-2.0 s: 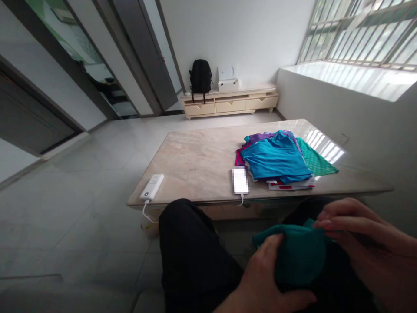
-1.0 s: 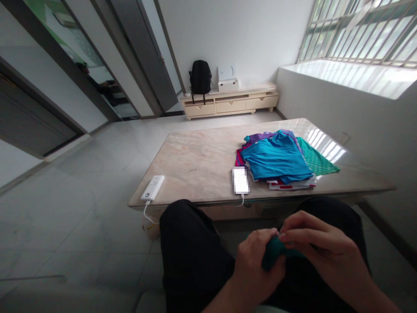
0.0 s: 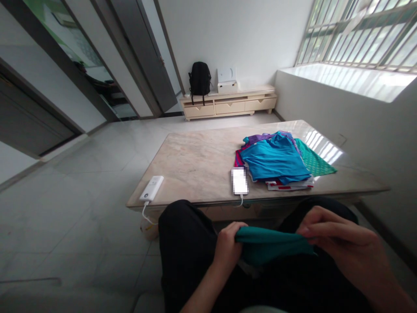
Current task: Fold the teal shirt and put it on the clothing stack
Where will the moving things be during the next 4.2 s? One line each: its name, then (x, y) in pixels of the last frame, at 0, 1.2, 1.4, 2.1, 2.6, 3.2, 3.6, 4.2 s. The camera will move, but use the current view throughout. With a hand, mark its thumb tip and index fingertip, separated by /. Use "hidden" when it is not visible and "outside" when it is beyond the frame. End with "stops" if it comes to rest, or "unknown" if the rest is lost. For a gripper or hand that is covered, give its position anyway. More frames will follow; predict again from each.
teal shirt: (272, 245) (267, 256) (264, 262) (267, 236) (270, 237) (273, 250) (262, 243) (256, 240)
left hand: (238, 241)/(250, 229) (248, 253)/(260, 234) (248, 253)/(254, 222) (231, 228)/(236, 225) (243, 237)/(244, 220) (262, 245)/(264, 236) (240, 228)/(244, 225) (255, 242)/(256, 239)
right hand: (307, 234)/(304, 237) (268, 268)/(255, 243) (263, 248)/(253, 248) (278, 221)/(271, 215) (278, 221)/(271, 216) (273, 232)/(266, 229) (273, 234)/(266, 232) (269, 241)/(257, 234)

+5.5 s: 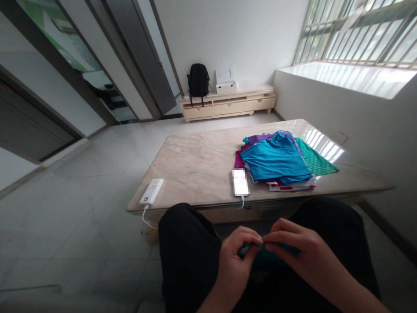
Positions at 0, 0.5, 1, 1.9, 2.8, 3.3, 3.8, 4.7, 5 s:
teal shirt: (264, 253) (266, 252) (273, 250) (281, 232) (281, 235) (277, 233) (276, 232) (272, 236) (277, 240)
left hand: (262, 245)/(264, 247) (262, 246)/(264, 245) (264, 249)/(266, 252) (232, 242)/(242, 240) (218, 227)/(220, 226) (222, 231)/(231, 226) (227, 230)/(230, 225) (211, 234)/(224, 227) (214, 235)/(224, 235)
right hand: (268, 246)/(262, 247) (269, 245)/(265, 246) (278, 235)/(275, 236) (322, 207)/(322, 199) (337, 213)/(339, 205) (330, 207)/(325, 203) (323, 209)/(319, 205) (330, 211)/(324, 211) (337, 219)/(334, 218)

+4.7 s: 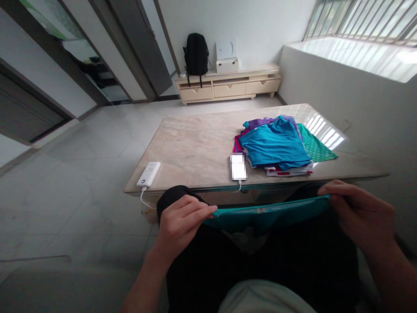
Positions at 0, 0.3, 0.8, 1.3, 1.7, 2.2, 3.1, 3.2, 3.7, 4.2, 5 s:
teal shirt: (267, 216) (272, 220) (266, 263) (267, 266) (270, 254) (252, 221) (249, 218) (248, 218) (246, 218) (248, 216) (263, 219)
left hand: (207, 214)/(220, 208) (210, 215)/(220, 214) (266, 249)/(276, 255) (265, 256)/(274, 252) (266, 239)/(274, 233) (244, 212)/(247, 209) (233, 205)/(235, 204) (234, 206)/(234, 205) (242, 214)/(243, 213) (232, 206)/(235, 207) (242, 211)/(246, 208)
right hand: (327, 194)/(320, 193) (333, 201)/(330, 200) (277, 241)/(271, 246) (267, 243)/(274, 250) (263, 230)/(265, 225) (274, 217)/(269, 209) (269, 212)/(266, 213) (271, 212)/(266, 211) (259, 213)/(256, 214) (279, 211)/(271, 219) (306, 217)/(287, 221)

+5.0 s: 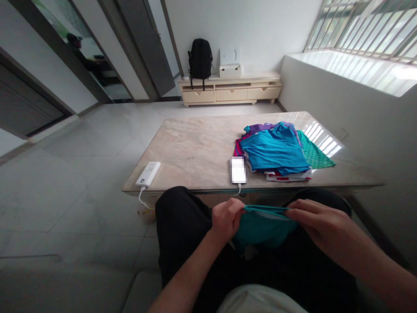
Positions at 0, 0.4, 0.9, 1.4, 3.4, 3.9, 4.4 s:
teal shirt: (264, 225) (261, 220) (259, 219) (262, 236) (250, 241) (238, 231) (253, 232)
left hand: (243, 216)/(247, 213) (239, 216)/(243, 212) (244, 215)/(243, 212) (254, 227)/(255, 220) (246, 270)/(249, 252) unknown
right hand: (307, 225)/(288, 228) (299, 221)/(282, 224) (281, 212)/(272, 198) (263, 239)/(255, 229) (262, 199)/(253, 209) (275, 218)/(256, 230) (275, 214)/(274, 217)

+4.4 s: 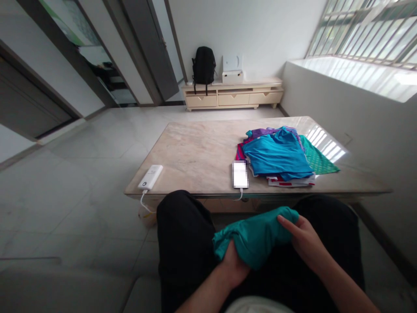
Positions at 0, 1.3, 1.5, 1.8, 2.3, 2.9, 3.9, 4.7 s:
teal shirt: (255, 237) (246, 219) (246, 215) (247, 214) (247, 214) (245, 212) (246, 220) (222, 65)
left hand: (251, 229)/(266, 234) (230, 212)/(223, 212) (228, 209)/(222, 206) (232, 211)/(229, 209) (229, 218)/(231, 207) (226, 215)/(231, 213) (220, 213)/(226, 212) (188, 51)/(186, 50)
right hand: (278, 218)/(276, 221) (267, 208)/(265, 201) (267, 211)/(262, 197) (266, 206)/(264, 198) (267, 210)/(262, 200) (268, 206)/(263, 205) (276, 205)/(270, 204) (266, 35)/(270, 27)

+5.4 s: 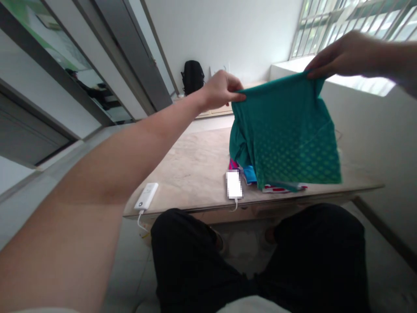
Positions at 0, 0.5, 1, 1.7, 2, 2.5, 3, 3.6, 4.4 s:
teal shirt: (285, 132) (280, 113) (276, 158) (270, 159) (268, 156) (267, 151) (258, 143) (221, 143) (185, 165)
stack of colorful folded clothes: (266, 181) (266, 181) (266, 181) (266, 181) (254, 157) (251, 153) (242, 146) (210, 147) (194, 167)
left hand: (244, 100)/(241, 99) (258, 127)/(259, 130) (258, 189)/(258, 188) (183, 192)/(185, 194) (187, 191)/(189, 195) (190, 188)/(193, 191) (195, 193)/(199, 196) (192, 191)/(196, 195) (183, 185)/(185, 187)

